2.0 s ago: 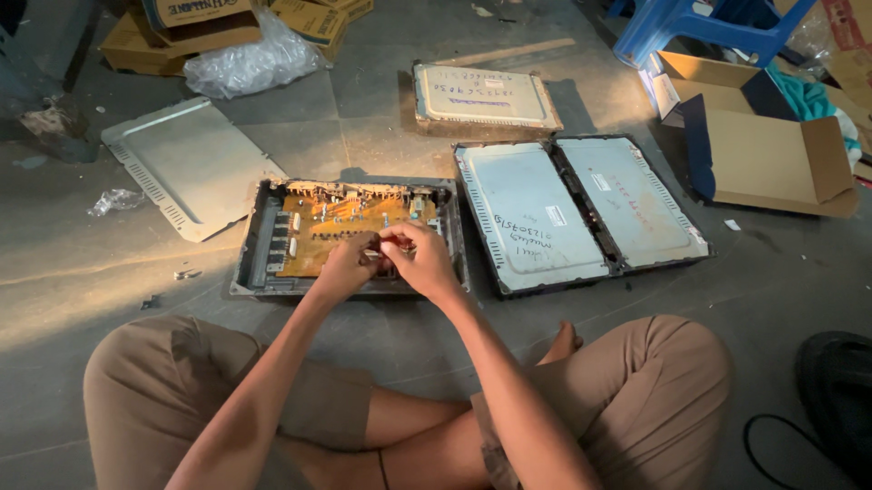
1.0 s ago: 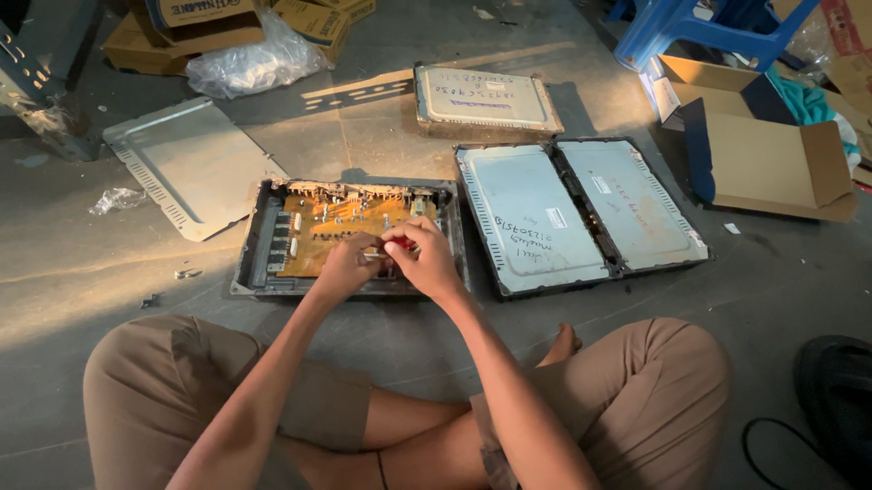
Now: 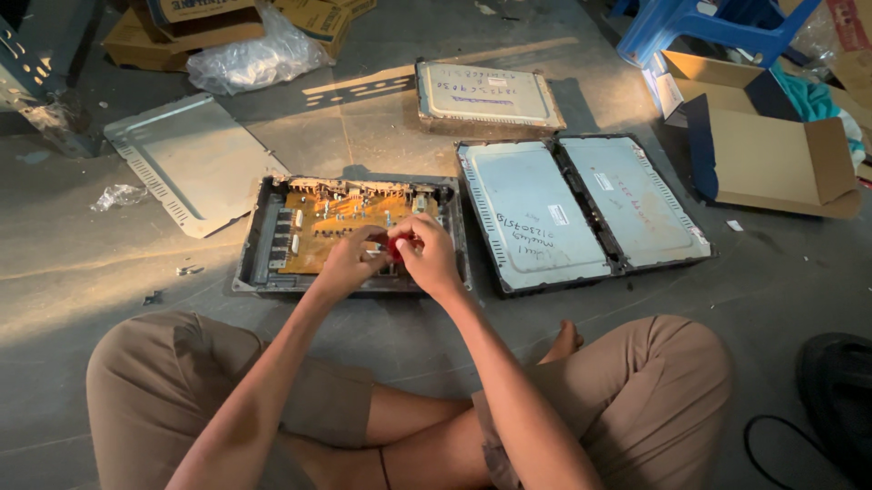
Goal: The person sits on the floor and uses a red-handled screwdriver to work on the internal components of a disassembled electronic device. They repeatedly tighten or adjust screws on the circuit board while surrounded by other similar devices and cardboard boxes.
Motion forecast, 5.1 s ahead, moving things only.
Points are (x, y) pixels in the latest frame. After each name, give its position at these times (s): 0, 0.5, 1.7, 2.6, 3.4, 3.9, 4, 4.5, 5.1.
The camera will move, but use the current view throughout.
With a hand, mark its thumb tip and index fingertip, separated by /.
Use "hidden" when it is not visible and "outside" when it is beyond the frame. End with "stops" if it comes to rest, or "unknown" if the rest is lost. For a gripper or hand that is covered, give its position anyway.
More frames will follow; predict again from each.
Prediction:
red-handled screwdriver: (394, 246) (402, 242) (401, 242) (402, 242) (415, 237) (429, 238) (432, 237) (437, 236) (441, 228)
left hand: (388, 260)/(383, 238) (382, 260)/(380, 249) (375, 257)/(376, 247) (379, 260)/(377, 248) (383, 269)/(387, 258) (388, 276)/(401, 272) (387, 275)/(401, 272) (391, 276)/(399, 271) (398, 275)/(408, 272)
right hand: (400, 240)/(394, 234) (392, 248)/(395, 230) (394, 248)/(396, 231) (394, 248)/(395, 232) (409, 241)/(413, 226) (425, 234)/(433, 223) (426, 233)/(435, 222) (429, 232)/(438, 221) (433, 225)/(443, 214)

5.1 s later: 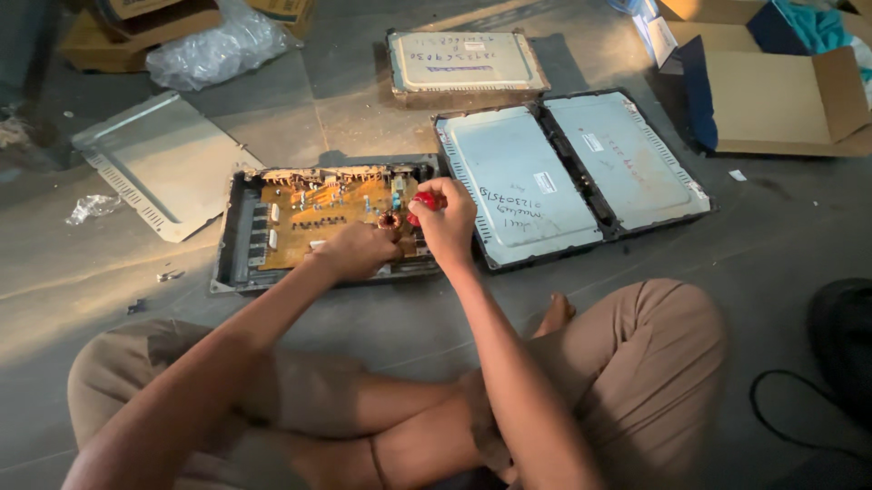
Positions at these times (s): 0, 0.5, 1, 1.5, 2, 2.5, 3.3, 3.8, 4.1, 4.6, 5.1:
red-handled screwdriver: (422, 206) (359, 227) (304, 212) (308, 213) (314, 217) (318, 220) (321, 224) (321, 225) (324, 223) (330, 222) (432, 231)
left hand: (384, 258)/(395, 253) (362, 236)/(361, 214) (308, 223)/(299, 201) (312, 225)/(305, 200) (316, 229)/(307, 200) (319, 232)/(314, 209) (322, 233)/(317, 208) (324, 235)/(319, 211) (325, 234)/(319, 209) (337, 229)/(326, 201) (358, 232)/(346, 198)
right hand: (414, 203)/(424, 190) (384, 222)/(380, 216) (403, 260)/(389, 256) (421, 244)/(413, 241) (416, 260)/(401, 257) (417, 260)/(405, 255) (412, 260)/(391, 260) (412, 260)/(389, 263) (413, 263)/(395, 261) (412, 247)/(393, 242) (421, 235)/(421, 222)

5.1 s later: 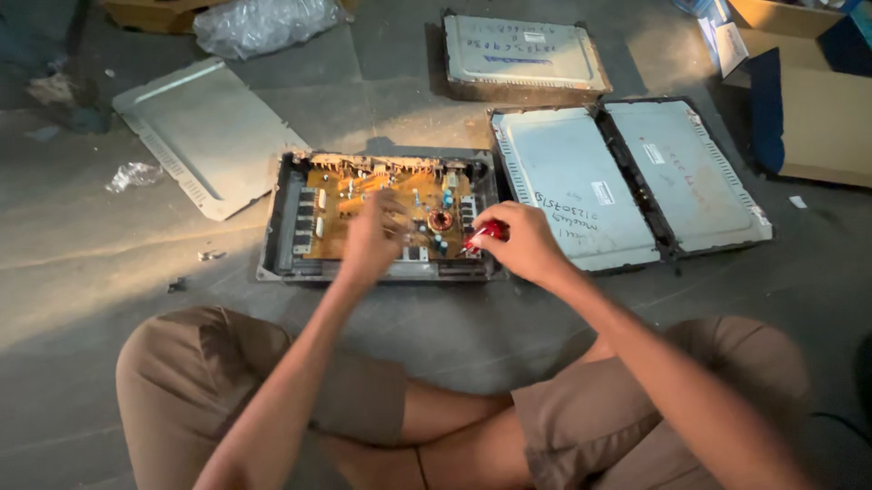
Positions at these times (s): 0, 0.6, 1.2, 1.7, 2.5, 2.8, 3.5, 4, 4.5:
red-handled screwdriver: (486, 235) (463, 247) (470, 244) (467, 243) (469, 248) stops
left hand: (406, 229)/(397, 192) (370, 211)/(362, 198) stops
right hand: (475, 239)/(475, 225) (461, 252)/(454, 235) (468, 245)/(462, 231) (468, 245)/(466, 230) (467, 253)/(465, 238) (468, 253)/(467, 238) (466, 253)/(466, 238) (467, 254)/(470, 240) (469, 253)/(477, 244)

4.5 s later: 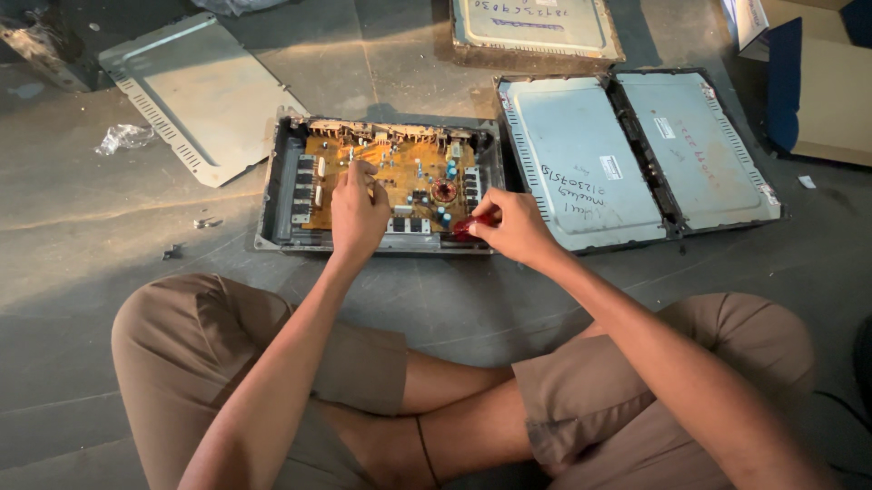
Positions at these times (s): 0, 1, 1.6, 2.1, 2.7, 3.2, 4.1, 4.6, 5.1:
left hand: (376, 185)/(370, 169) (377, 186)/(371, 171) (377, 185)/(372, 171) (373, 176)/(369, 167) (273, 201)/(261, 197) (312, 213)/(319, 209) (135, 226)/(133, 232) (167, 246)/(155, 249) (150, 265)/(148, 253)
right hand: (474, 227)/(482, 218) (475, 224)/(486, 221) (469, 230)/(482, 225) (493, 209)/(497, 204) (481, 218)/(484, 212) stops

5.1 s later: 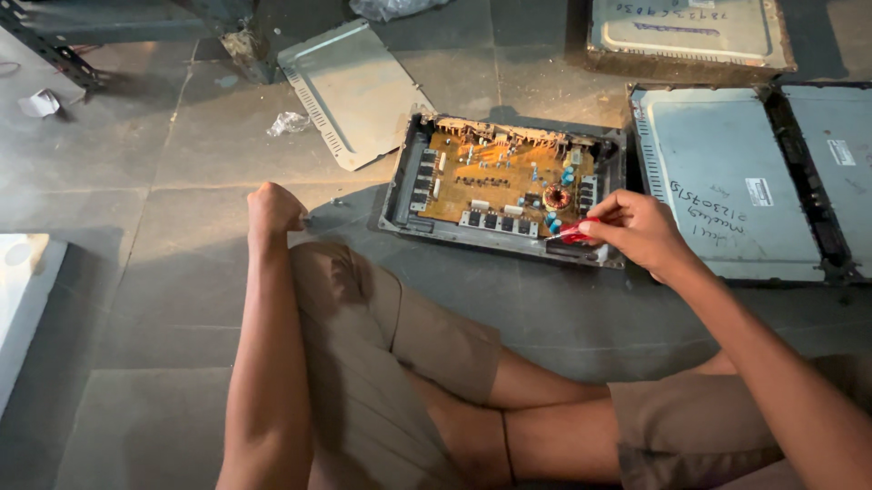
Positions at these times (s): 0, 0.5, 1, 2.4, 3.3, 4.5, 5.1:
red-handled screwdriver: (575, 233) (576, 231) (590, 202) (617, 189) (615, 188) (603, 189) (597, 186)
left hand: (292, 225)/(293, 215) (290, 209)/(284, 211) (270, 128)/(272, 123) (576, 194)/(580, 185) (576, 197)/(588, 191) (588, 203)/(589, 180) (593, 200)/(587, 183)
right hand: (588, 226)/(591, 220) (589, 224)/(593, 218) (608, 193)/(613, 188) (613, 187)/(621, 170) (624, 187)/(619, 164) (602, 184)/(611, 170) (600, 180)/(605, 167)

